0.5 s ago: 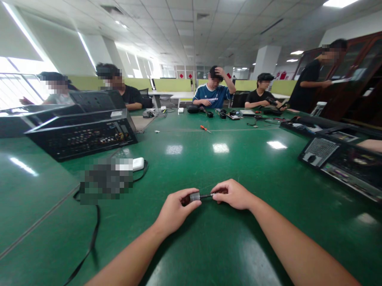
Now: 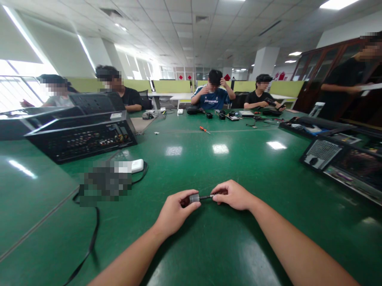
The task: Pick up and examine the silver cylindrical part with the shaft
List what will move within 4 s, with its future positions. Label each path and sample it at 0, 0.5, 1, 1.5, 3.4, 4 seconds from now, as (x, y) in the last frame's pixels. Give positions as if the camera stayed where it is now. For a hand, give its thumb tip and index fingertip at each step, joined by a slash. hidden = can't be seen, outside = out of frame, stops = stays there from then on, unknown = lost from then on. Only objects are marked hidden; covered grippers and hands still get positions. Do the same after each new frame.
silver cylindrical motor rotor with shaft: (195, 198) (195, 198) (195, 197) (186, 219) (103, 281) (196, 206)
left hand: (198, 203)/(200, 193) (199, 202)/(200, 194) (199, 202)/(200, 193) (187, 228)/(191, 213) outside/(117, 267) (204, 215)/(198, 202)
right hand: (213, 199)/(210, 197) (215, 199)/(211, 197) (234, 184)/(231, 183) (226, 190)/(222, 190) outside/(119, 244) (215, 210)/(205, 197)

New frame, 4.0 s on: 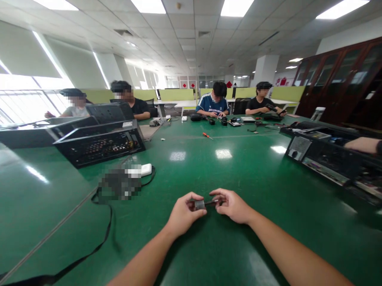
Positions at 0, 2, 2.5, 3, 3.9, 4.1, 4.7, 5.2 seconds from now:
silver cylindrical motor rotor with shaft: (200, 205) hidden (146, 244) (201, 208) (202, 206) stops

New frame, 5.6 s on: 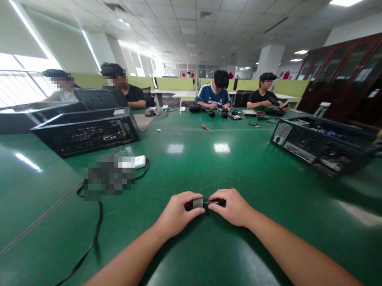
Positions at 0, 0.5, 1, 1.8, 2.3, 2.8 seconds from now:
right hand: (210, 206)/(207, 204) (211, 206)/(209, 204) (212, 205)/(210, 203) (214, 203)/(212, 203) (216, 203)/(214, 202) (217, 203)/(215, 202)

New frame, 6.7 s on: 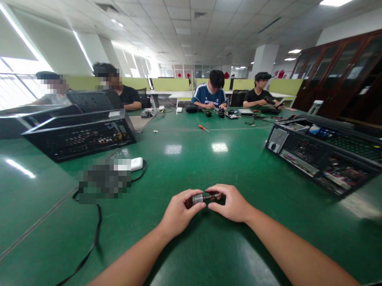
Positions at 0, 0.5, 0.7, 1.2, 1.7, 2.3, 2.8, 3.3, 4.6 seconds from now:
right hand: (210, 207)/(206, 194) (209, 203)/(205, 200) (209, 203)/(205, 199) (210, 203)/(206, 200) (211, 202)/(207, 199) (212, 201)/(208, 199) (213, 201)/(210, 198) (214, 201)/(210, 199) (218, 197)/(214, 195)

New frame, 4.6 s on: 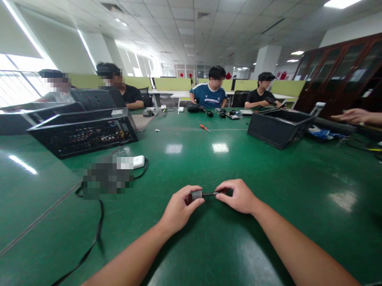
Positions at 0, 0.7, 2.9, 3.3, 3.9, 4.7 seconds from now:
right hand: (218, 196)/(215, 194) (230, 188)/(227, 185) unknown

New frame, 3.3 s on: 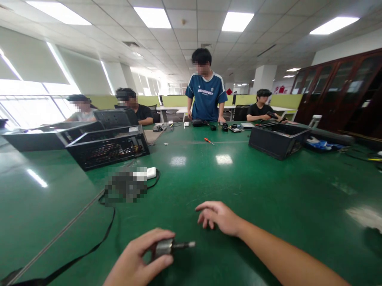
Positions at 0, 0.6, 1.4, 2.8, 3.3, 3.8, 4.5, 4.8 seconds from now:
right hand: (201, 214)/(194, 212) (217, 206)/(213, 196) (216, 205)/(213, 205) (218, 204)/(215, 204) (218, 203)/(216, 203) (219, 203)/(217, 203) stops

